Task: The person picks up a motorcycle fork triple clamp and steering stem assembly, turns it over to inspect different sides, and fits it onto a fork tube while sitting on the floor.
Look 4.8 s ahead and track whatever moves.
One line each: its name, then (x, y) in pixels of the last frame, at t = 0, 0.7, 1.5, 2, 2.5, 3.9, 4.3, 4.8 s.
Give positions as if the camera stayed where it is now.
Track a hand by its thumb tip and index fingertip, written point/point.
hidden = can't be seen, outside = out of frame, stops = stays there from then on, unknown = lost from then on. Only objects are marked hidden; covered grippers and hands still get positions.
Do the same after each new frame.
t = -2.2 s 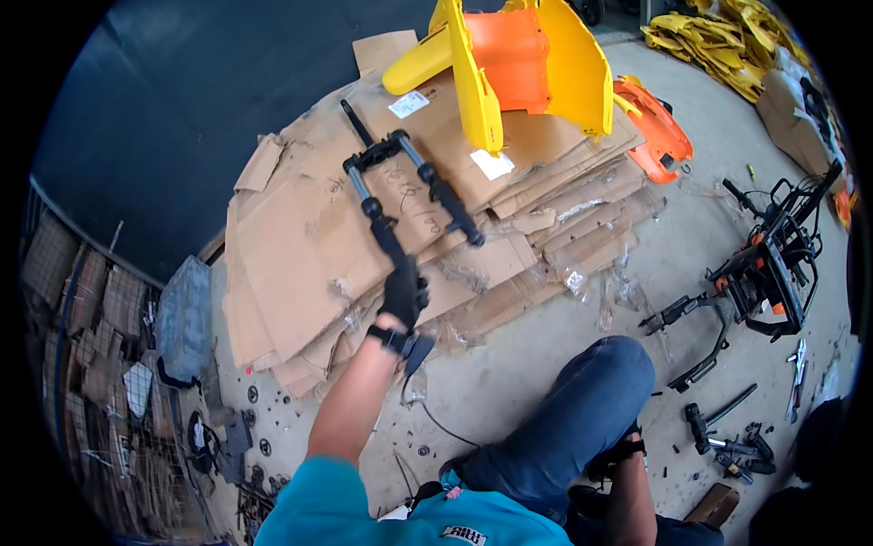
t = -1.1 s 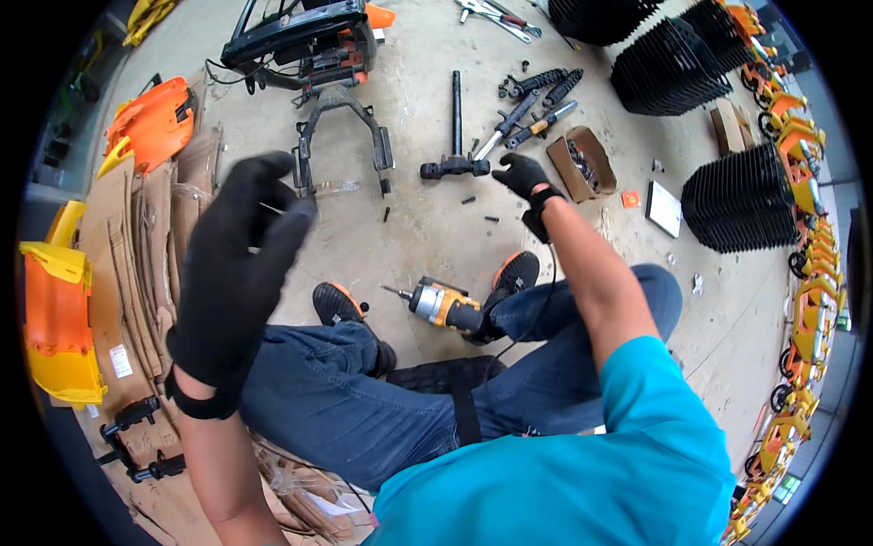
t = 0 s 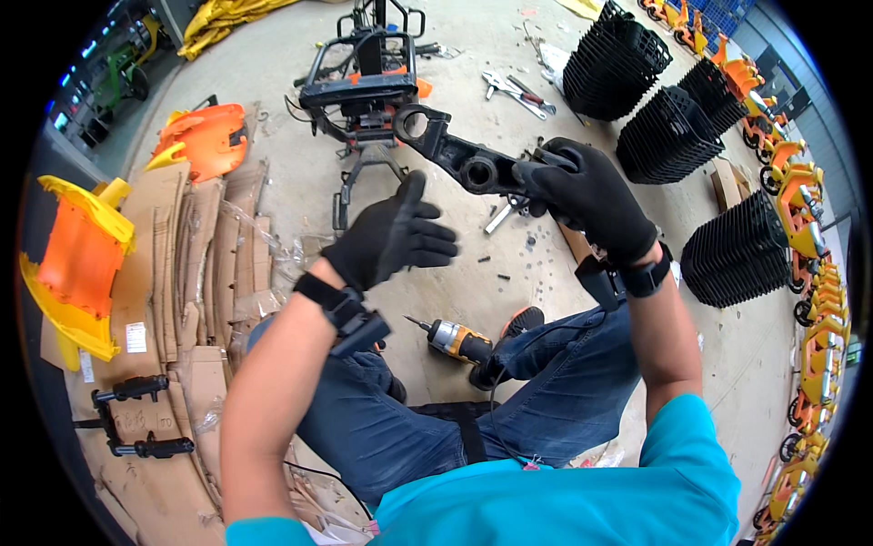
black triple clamp with steering stem: (471, 164) (458, 176) (470, 172) (474, 172) (472, 175) (468, 177) (456, 170) (450, 179)
left hand: (417, 172)/(445, 213) (431, 172)/(459, 193) (438, 184)/(451, 188) (444, 189)/(455, 192) (445, 190)/(456, 196) (448, 190)/(460, 191) (375, 132)/(459, 162) (378, 135)/(442, 155)
right hand: (520, 172)/(532, 187) (531, 164)/(510, 142) (529, 180)/(525, 127) (530, 182)/(536, 126) (525, 194)/(526, 144) (523, 193)/(516, 144) (518, 181)/(514, 144) (515, 190)/(507, 146)

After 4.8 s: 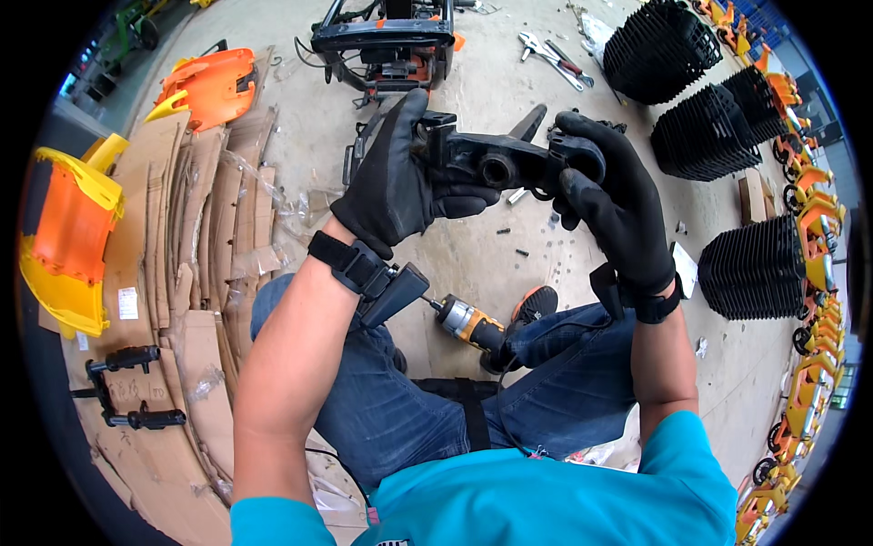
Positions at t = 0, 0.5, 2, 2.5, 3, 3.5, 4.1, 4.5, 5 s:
black triple clamp with steering stem: (498, 160) (508, 169) (529, 139) (556, 219) (558, 220) (573, 202) (576, 204) (599, 197) (579, 195)
left hand: (405, 89)/(482, 121) (417, 99)/(476, 128) (406, 137)/(448, 135) (441, 247)/(483, 201) (451, 253)/(487, 196) (457, 228)/(469, 193) (452, 209)/(461, 199) (452, 216)/(457, 217) (457, 218)/(450, 221)
right hand: (571, 182)/(566, 125) (557, 205)/(562, 135) (580, 187)/(571, 133) (584, 150)/(539, 120) (583, 151)/(551, 132) (577, 152)/(554, 131) (546, 169)/(536, 143) (523, 184)/(515, 160) (512, 190)/(504, 166)

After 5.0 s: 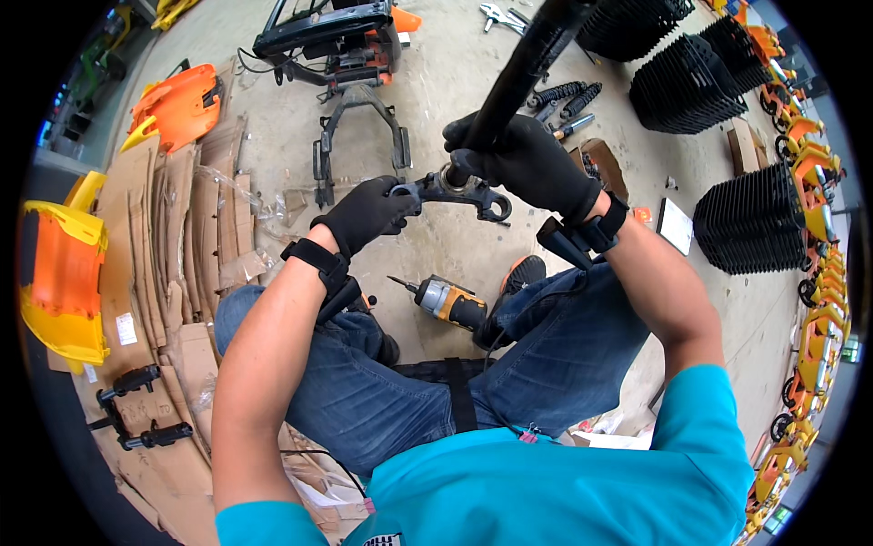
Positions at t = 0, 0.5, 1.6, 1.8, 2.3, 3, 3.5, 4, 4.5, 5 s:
black triple clamp with steering stem: (475, 145) (483, 159) (394, 193) (400, 190) (417, 194) (426, 189) (425, 182) (420, 171) (423, 173) (416, 178)
left hand: (418, 197)/(414, 201) (428, 176)/(413, 206) (357, 153)/(362, 149) (352, 157)/(358, 163) (355, 162)/(365, 166) (363, 169)/(368, 158) (359, 169)/(367, 174) (367, 175)/(372, 173) (366, 171)/(370, 166) (371, 177)/(377, 167)
right hand: (462, 159)/(453, 136) (455, 166)/(449, 142) (460, 200)/(469, 199) (458, 205)/(465, 195) (465, 213)/(474, 188) (471, 240)/(482, 225) (456, 230)/(464, 203) (448, 221)/(452, 222) (439, 218)/(441, 224) (439, 214)/(439, 222)

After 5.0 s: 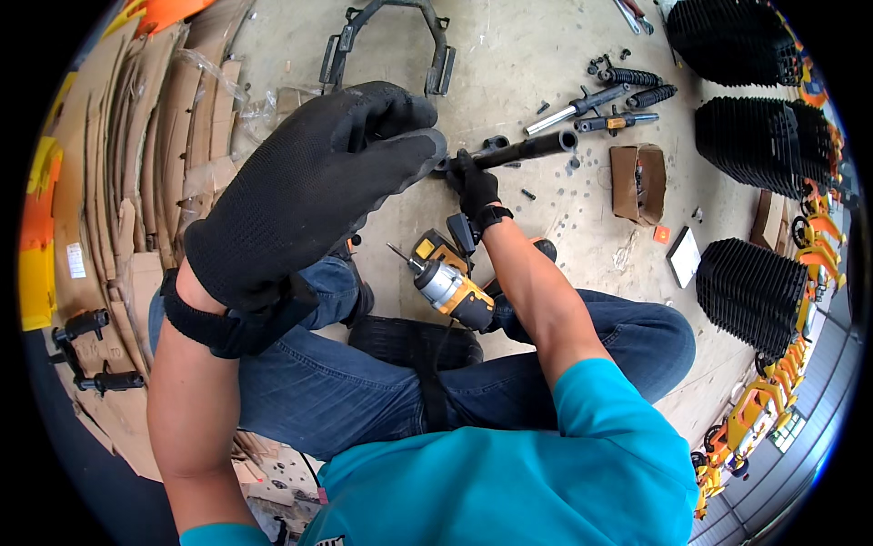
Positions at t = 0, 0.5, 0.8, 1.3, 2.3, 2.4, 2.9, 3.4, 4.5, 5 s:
black triple clamp with steering stem: (484, 160) (490, 170) (491, 155) (502, 156) (490, 166) (491, 168) (494, 169) (500, 166) (497, 163) (522, 166)
right hand: (458, 156)/(454, 164) (457, 162)/(456, 165) (457, 154)/(453, 162) (446, 160)/(449, 165) (433, 172)/(436, 168) (432, 172)/(435, 171) (432, 172)/(433, 168) (430, 167)/(432, 168) (425, 170)/(428, 173) (436, 160)/(432, 168)

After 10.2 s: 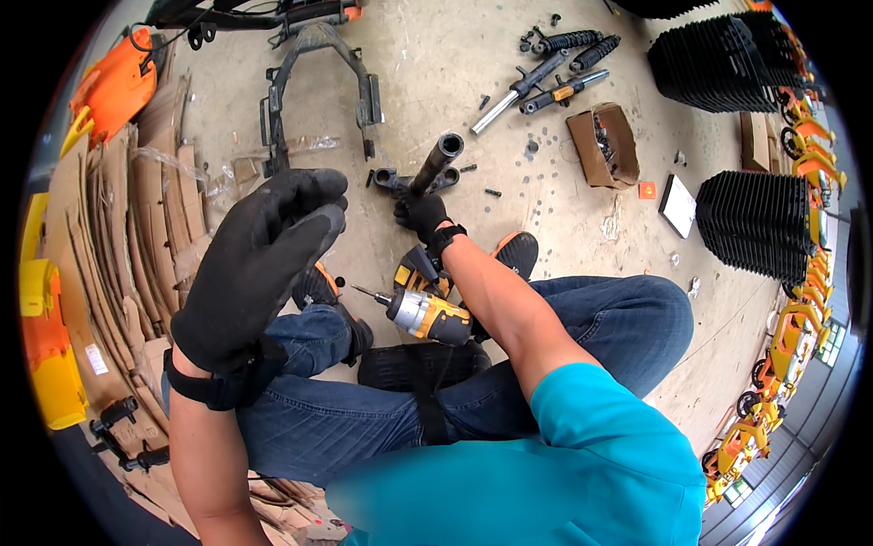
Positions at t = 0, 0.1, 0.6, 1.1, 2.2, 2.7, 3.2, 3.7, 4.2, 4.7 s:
black triple clamp with steering stem: (423, 179) (423, 180) (471, 152) hidden (423, 192) (421, 188) (413, 191) stops
left hand: (329, 217)/(340, 190) (330, 217)/(341, 187) (388, 212)/(369, 196) (389, 200)/(367, 186) (324, 207)/(330, 181) (328, 215)/(339, 190) (320, 211)/(332, 186) (311, 206)/(325, 190) (317, 213)/(332, 198) (381, 201)/(368, 198)
right hand: (396, 188)/(395, 198) (398, 186)/(397, 197) (420, 194)/(422, 202) (409, 183)/(411, 189) (408, 190)/(407, 191) (402, 193)/(416, 188) (407, 198)/(417, 185) (455, 198)/(477, 176) (413, 200)/(439, 175) (422, 181)/(425, 159)

